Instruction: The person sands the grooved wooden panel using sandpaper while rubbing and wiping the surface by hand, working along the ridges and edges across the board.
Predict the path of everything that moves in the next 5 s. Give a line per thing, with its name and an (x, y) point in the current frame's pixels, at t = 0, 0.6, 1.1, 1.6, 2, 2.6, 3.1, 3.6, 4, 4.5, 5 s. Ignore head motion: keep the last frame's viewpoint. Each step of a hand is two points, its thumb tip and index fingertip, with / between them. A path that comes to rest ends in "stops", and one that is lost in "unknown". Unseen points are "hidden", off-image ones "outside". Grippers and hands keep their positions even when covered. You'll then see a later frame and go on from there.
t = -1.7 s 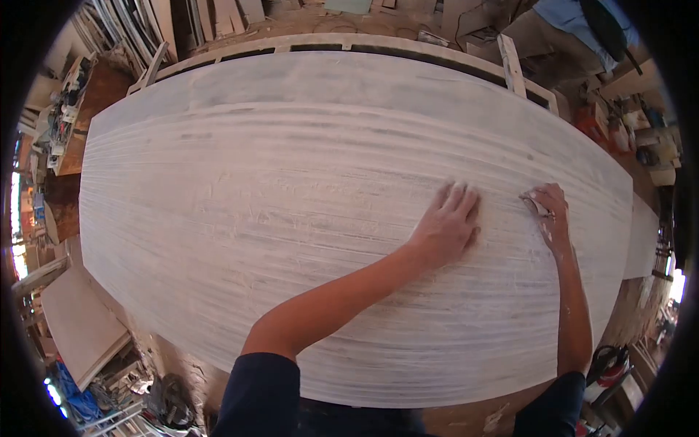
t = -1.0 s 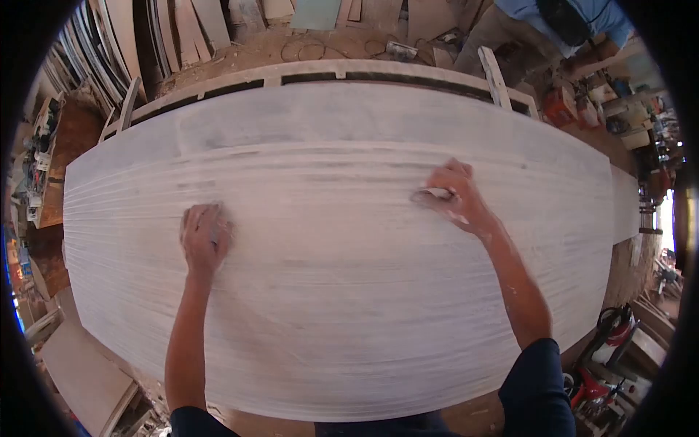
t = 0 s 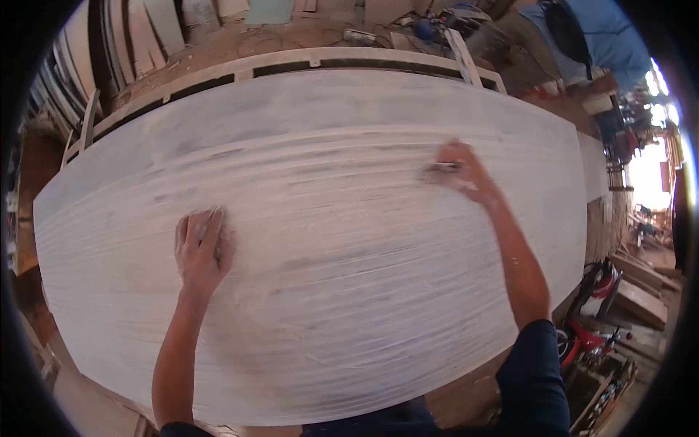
folded sandpaper piece: (442, 169) (448, 179) (344, 193) (376, 185) (480, 176) (191, 214) (80, 241) (191, 213) (307, 195) (238, 208) (489, 178)
flat gray sandpaper piece: (220, 237) (213, 239) (205, 231) (198, 227) (199, 231) (160, 240) (105, 324) (107, 319) (109, 321) (225, 243) (466, 202)
left hand: (221, 234)/(219, 211) (211, 232)/(211, 212) (204, 224)/(190, 197) (203, 221)/(185, 196) (201, 222)/(186, 197) (167, 238)/(141, 217) (105, 319)/(94, 308) (107, 314)/(95, 302) (107, 314)/(94, 302) (232, 248)/(215, 216) (468, 216)/(466, 186)
right hand: (409, 180)/(419, 174) (439, 185)/(438, 181) (360, 194)/(360, 190) (379, 190)/(375, 186) (469, 181)/(470, 174) (198, 218)/(189, 213) (89, 235)/(89, 233) (194, 220)/(184, 215) (287, 202)/(290, 197) (250, 213)/(240, 204) (488, 178)/(491, 171)

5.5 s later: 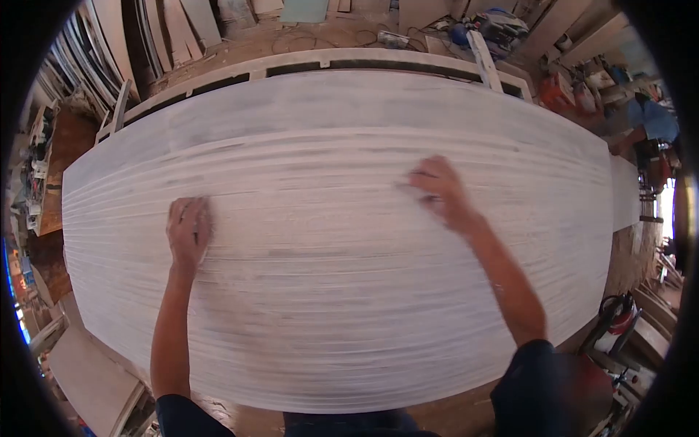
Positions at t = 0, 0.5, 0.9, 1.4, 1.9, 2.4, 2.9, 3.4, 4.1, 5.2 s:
folded sandpaper piece: (417, 192) (443, 190) (231, 200) (460, 189) (387, 186) (226, 180) (500, 190) (534, 182) (488, 196) (363, 192)
flat gray sandpaper piece: (200, 224) (194, 221) (195, 218) (200, 220) (192, 219) (195, 220) (350, 229) (488, 215) (234, 224) (180, 224)
left hand: (209, 215)/(210, 199) (196, 213)/(196, 199) (200, 214)/(199, 198) (198, 212)/(198, 200) (193, 213)/(193, 200) (194, 211)/(192, 200) (347, 229)/(353, 205) (489, 223)/(492, 196) (231, 221)/(229, 199) (180, 225)/(177, 203)
right hand: (415, 196)/(407, 183) (439, 198)/(426, 184) (253, 209)/(240, 207) (447, 192)/(445, 183) (384, 193)/(375, 185) (245, 196)/(240, 193) (497, 195)/(496, 180) (533, 177)/(532, 173) (481, 200)/(485, 184) (378, 202)/(367, 187)

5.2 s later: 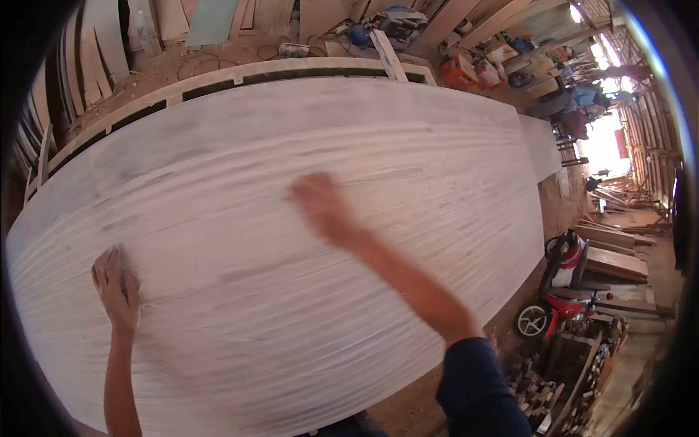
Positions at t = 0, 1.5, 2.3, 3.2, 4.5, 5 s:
folded sandpaper piece: (295, 197) (394, 168) (416, 164) (69, 269) (37, 277) (86, 254)
flat gray sandpaper piece: (123, 272) (124, 275) (122, 271) (56, 341) (56, 362) (56, 362)
left hand: (124, 273)/(116, 249) (125, 275)/(114, 249) (124, 276)/(113, 248) (59, 339)/(49, 329) unknown
right hand: (310, 203)/(297, 192) (388, 169)/(383, 167) (410, 166)/(408, 161) (70, 267)/(65, 265) (47, 274)/(43, 272) (88, 255)/(81, 252)

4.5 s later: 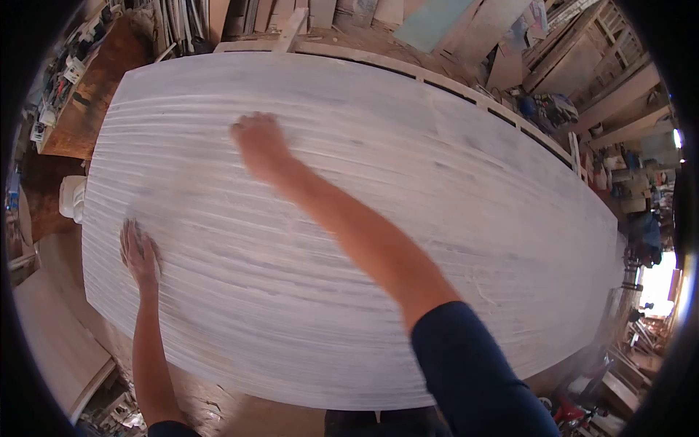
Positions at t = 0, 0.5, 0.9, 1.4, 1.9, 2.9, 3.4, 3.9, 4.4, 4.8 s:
folded sandpaper piece: (235, 133) (387, 168) (262, 135) (203, 134) (319, 156) (98, 132) (118, 136) (96, 139) (104, 134) (108, 135)
flat gray sandpaper piece: (142, 243) (142, 242) (146, 244) (136, 246) (137, 245) (105, 238) (98, 154) stops
left hand: (144, 234)/(132, 219) (144, 235)/(131, 220) (147, 236)/(132, 220) (146, 237)/(131, 220) (148, 239)/(134, 222) (111, 235)/(110, 218) (95, 143)/(103, 155) stops
right hand: (264, 142)/(254, 135) (385, 170)/(379, 161) (262, 139)/(258, 136) (204, 135)/(200, 130) (308, 154)/(310, 149) (104, 137)/(102, 133) (119, 138)/(117, 134) (100, 138)/(96, 134) (103, 136)/(101, 132) (107, 137)/(105, 133)

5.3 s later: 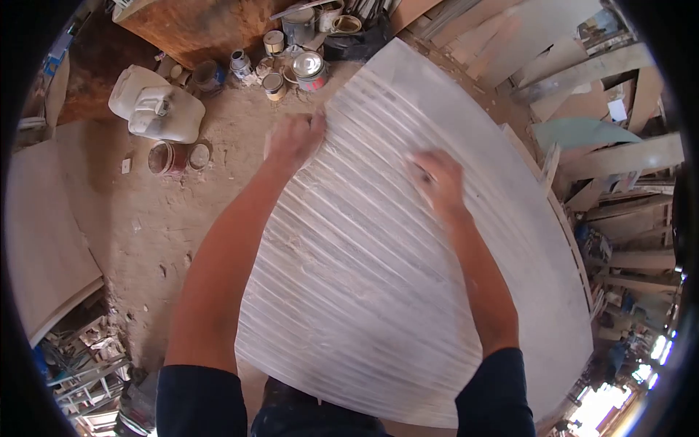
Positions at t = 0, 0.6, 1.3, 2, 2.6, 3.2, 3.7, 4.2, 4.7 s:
folded sandpaper piece: (421, 173) (397, 145) (335, 108) (335, 110) (353, 123) (539, 308) (532, 296) (413, 163) (346, 114)
flat gray sandpaper piece: (312, 123) (310, 126) (311, 127) (305, 130) (325, 130) (453, 234) (511, 292) (367, 162) (333, 130)
left hand: (322, 112)/(315, 129) (318, 117)/(307, 125) (320, 109)/(310, 127) (314, 113)/(308, 123) (332, 124)/(330, 103) (517, 322)/(528, 306) (509, 297)/(521, 284) (370, 159)/(386, 142) (339, 135)/(340, 108)
right hand: (403, 161)/(400, 150) (374, 136)/(376, 128) (345, 111)/(345, 108) (350, 113)/(353, 109) (357, 126)/(360, 120) (537, 304)/(541, 304) (528, 294)/(535, 292) (411, 169)/(411, 158) (355, 125)/(354, 116)

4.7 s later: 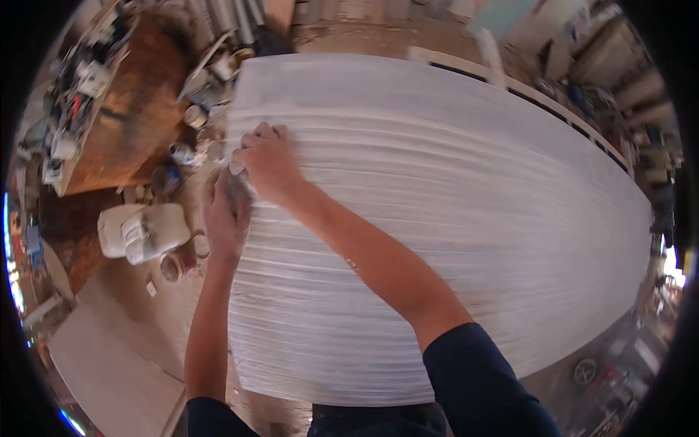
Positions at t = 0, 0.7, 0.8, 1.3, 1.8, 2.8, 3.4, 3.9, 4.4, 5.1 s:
folded sandpaper piece: (237, 167) (583, 212) (583, 213) (477, 187) (227, 159) (524, 198) (540, 203) (273, 164) (430, 190) (226, 291)
flat gray sandpaper piece: (234, 190) (327, 198) (342, 200) (417, 208) (227, 204) hidden hidden (232, 208) (238, 209) (267, 198)
left hand: (241, 190)/(228, 168) (573, 237)/(571, 214) (571, 236)/(569, 215) (418, 207)/(425, 183) (232, 194)/(217, 180) (217, 195)/(209, 184) (214, 197)/(201, 191) (236, 189)/(224, 184) (233, 194)/(224, 188) (272, 195)/(254, 168)
right hand: (252, 169)/(244, 163) (578, 216)/(581, 204) (578, 218)/(580, 206) (467, 190)/(474, 180) (244, 173)/(238, 169) (517, 203)/(517, 199) (538, 206)/(535, 198) (283, 178)/(272, 167) (425, 192)/(412, 179) (235, 299)/(210, 288)

